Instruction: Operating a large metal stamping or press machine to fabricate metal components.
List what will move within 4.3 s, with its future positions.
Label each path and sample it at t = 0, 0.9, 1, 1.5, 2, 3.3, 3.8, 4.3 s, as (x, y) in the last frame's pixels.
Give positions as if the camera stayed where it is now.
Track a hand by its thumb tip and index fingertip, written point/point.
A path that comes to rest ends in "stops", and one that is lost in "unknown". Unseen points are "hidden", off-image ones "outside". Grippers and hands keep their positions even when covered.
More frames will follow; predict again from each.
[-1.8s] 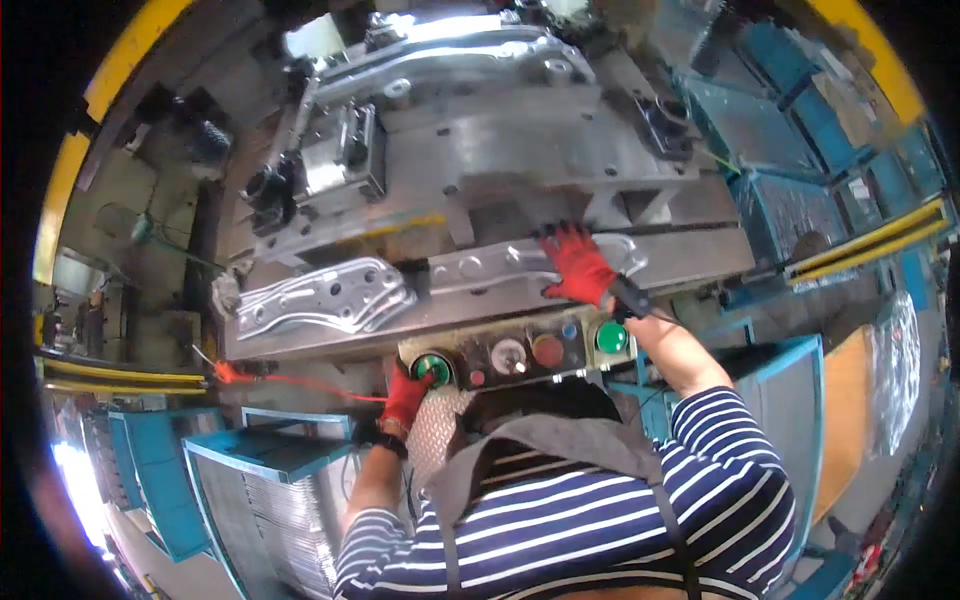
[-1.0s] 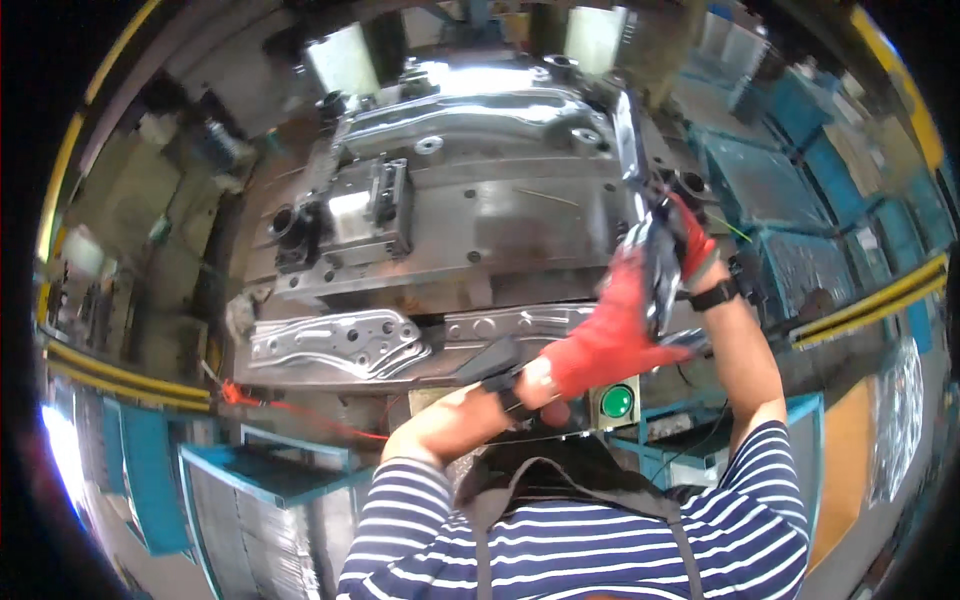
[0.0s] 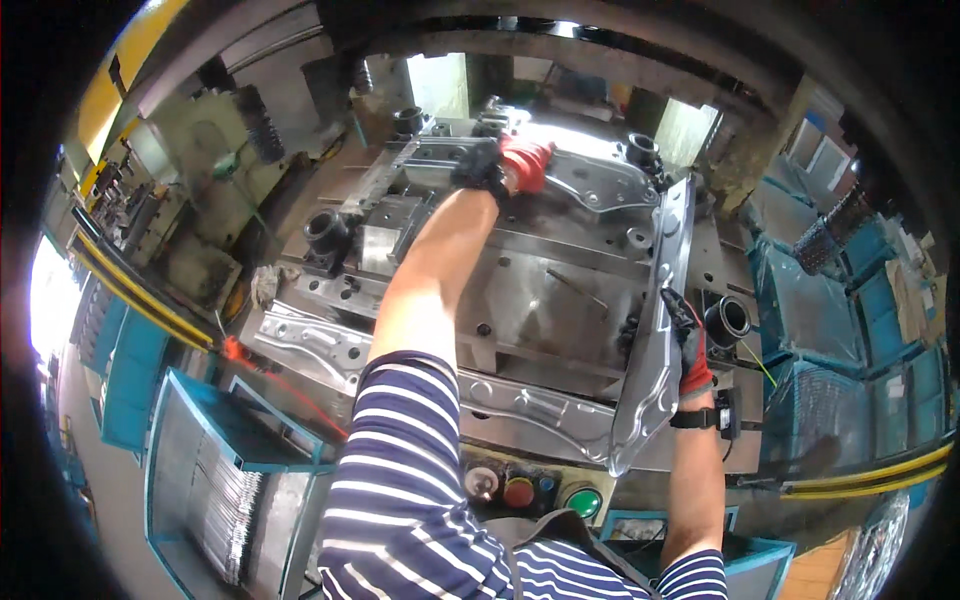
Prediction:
stamped steel bracket: (660, 322) (689, 321) (697, 307) (537, 159) (547, 158) (552, 169) stops
stamped steel bracket: (533, 169) (341, 351) stops
left hand: (530, 172)/(539, 146) (334, 340)/(346, 315) (333, 343)/(343, 311) (337, 355)/(309, 330) (325, 361)/(310, 356) (417, 455)/(408, 426) stops
right hand: (674, 296)/(660, 293) (700, 296)/(688, 286) (700, 293)/(689, 279) (542, 186)/(534, 153) (556, 180)/(545, 153) (596, 491)/(622, 481) (592, 486)/(620, 477) (599, 490)/(622, 482)

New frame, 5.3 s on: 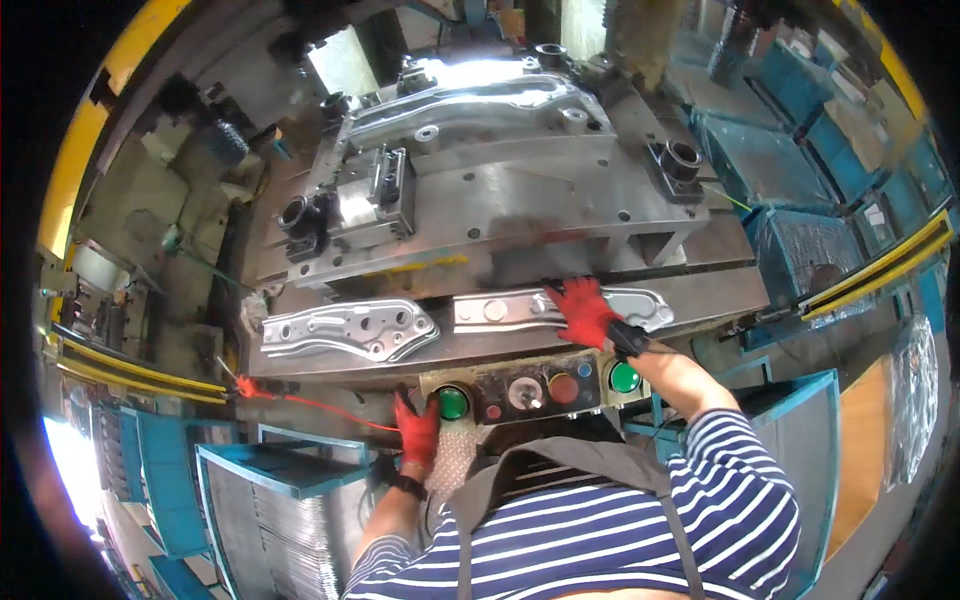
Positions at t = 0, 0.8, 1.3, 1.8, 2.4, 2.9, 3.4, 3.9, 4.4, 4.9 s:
stamped steel bracket: (473, 102) (473, 102) (473, 102) (473, 102) (451, 110) (429, 110) (326, 348) (344, 329) (341, 340) (341, 331)
stamped steel bracket: (558, 309) (645, 188) (622, 175) (625, 174) (618, 196) (629, 197) (587, 299) (551, 318) stops
brush with thin green handle: (727, 196) (727, 196) (727, 196) (727, 196) (727, 196) (727, 196) (727, 196) (727, 196) (719, 187) (728, 177)
left hand: (434, 402)/(406, 386) (673, 341)/(626, 240) (668, 298)/(611, 205) (677, 295)/(633, 212) (469, 108)/(470, 82) (428, 104)/(445, 64) (309, 358)/(310, 313) (310, 335)/(311, 306) (294, 362)/(276, 328) (316, 366)/(290, 348)
right hand: (562, 335)/(551, 287) (671, 175)/(640, 173) (635, 140)/(609, 140) (624, 149)/(604, 144) (613, 150)/(600, 158) (640, 165)/(621, 161) (626, 339)/(613, 287) (591, 295)/(594, 264) (723, 186)/(713, 183) (732, 178)/(728, 182)

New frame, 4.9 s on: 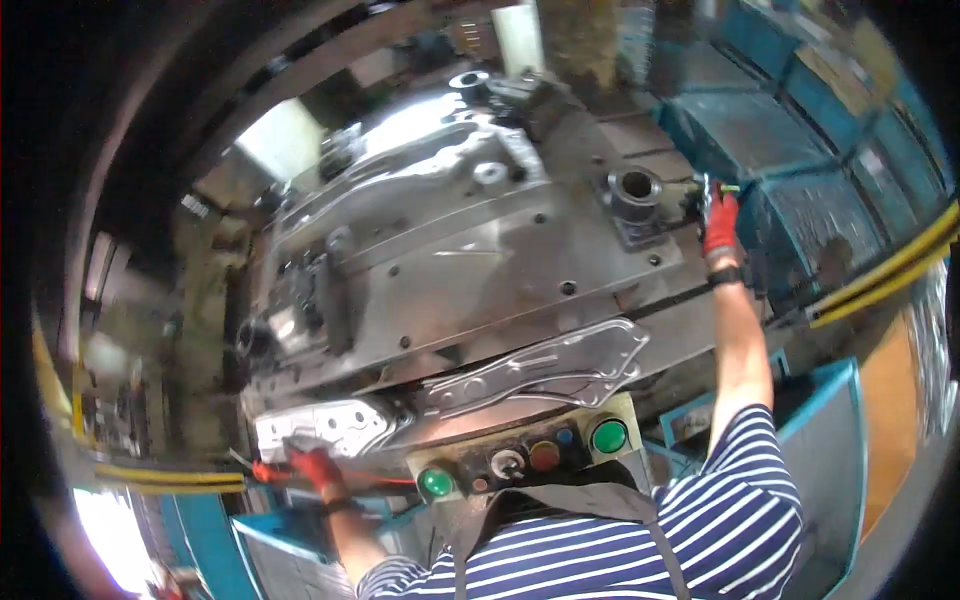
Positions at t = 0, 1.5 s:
brush with thin green handle: (702, 184) (360, 172)
left hand: (315, 452)/(289, 439) (327, 494)/(324, 488)
right hand: (708, 182)/(704, 185) (418, 140)/(411, 136)

